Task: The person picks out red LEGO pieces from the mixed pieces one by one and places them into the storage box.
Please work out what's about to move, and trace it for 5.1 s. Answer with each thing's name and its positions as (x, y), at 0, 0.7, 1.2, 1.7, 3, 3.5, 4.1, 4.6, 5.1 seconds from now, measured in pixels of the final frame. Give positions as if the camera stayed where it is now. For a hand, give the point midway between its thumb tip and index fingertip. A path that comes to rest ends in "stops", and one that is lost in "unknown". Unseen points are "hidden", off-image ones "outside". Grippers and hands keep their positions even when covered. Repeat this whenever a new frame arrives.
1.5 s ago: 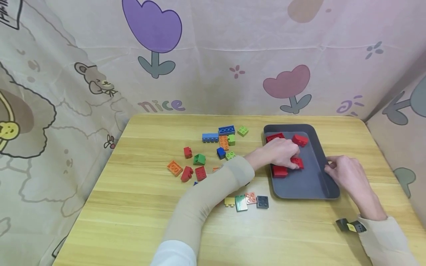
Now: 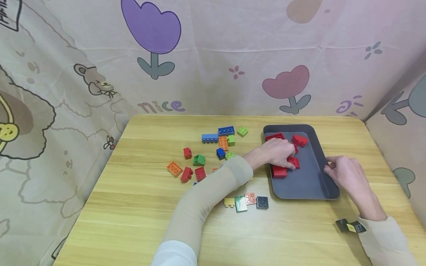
left hand: (287, 165) (284, 162) (278, 162) (264, 158) (227, 166) (218, 183) (210, 205) stops

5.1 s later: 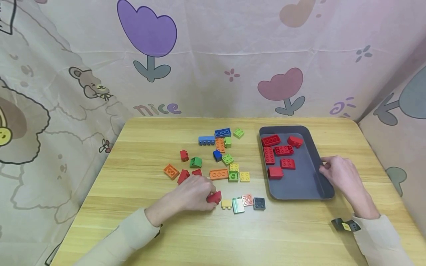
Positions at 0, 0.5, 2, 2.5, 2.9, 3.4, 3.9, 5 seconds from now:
red curved LEGO piece: (214, 197) (214, 195) (236, 179) (251, 171) (261, 169) (274, 166) (283, 167) (300, 157)
left hand: (207, 206) (208, 204) (231, 185) (247, 176) (258, 174) (270, 171) (277, 171) (294, 159)

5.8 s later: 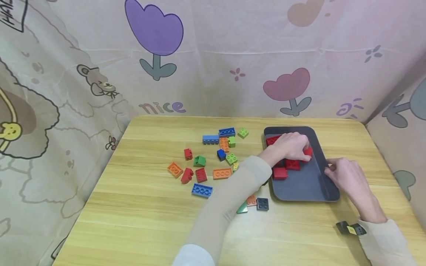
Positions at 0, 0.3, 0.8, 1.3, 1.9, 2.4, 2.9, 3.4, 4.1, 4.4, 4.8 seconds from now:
left hand: (303, 156) (306, 158) (305, 160) (305, 160) (308, 160) (298, 156) (294, 156) (278, 158) (248, 159) (235, 161) (219, 168)

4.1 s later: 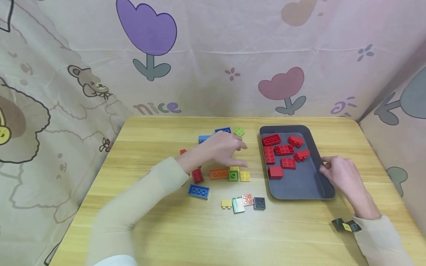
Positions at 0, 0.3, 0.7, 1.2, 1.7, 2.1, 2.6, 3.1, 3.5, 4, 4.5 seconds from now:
red square LEGO brick: (198, 176) (198, 176) (198, 176) (198, 176) (198, 175) (198, 174) (198, 175) (199, 175) (199, 174) (204, 174) (218, 169)
left hand: (244, 158) (231, 161) (216, 168) (196, 180) (197, 180) (195, 181) (195, 181) (194, 179) (195, 179) (200, 180) (214, 175)

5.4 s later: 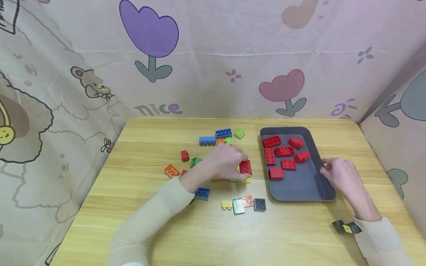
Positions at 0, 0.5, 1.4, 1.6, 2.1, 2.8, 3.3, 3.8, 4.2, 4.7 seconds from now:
red square LEGO brick: (246, 168) (258, 169) (278, 160) (284, 161) (295, 171) (305, 174) stops
left hand: (243, 172) (257, 173) (278, 166) (281, 166) (292, 176) (303, 179) stops

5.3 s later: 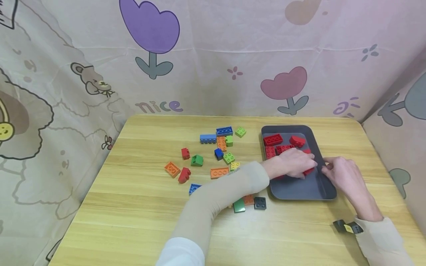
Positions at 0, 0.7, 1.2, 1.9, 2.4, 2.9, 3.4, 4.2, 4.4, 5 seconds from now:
left hand: (306, 175) (302, 174) (292, 172) (258, 161) (230, 157) (207, 147) (187, 143) (183, 153) (183, 154) (183, 156)

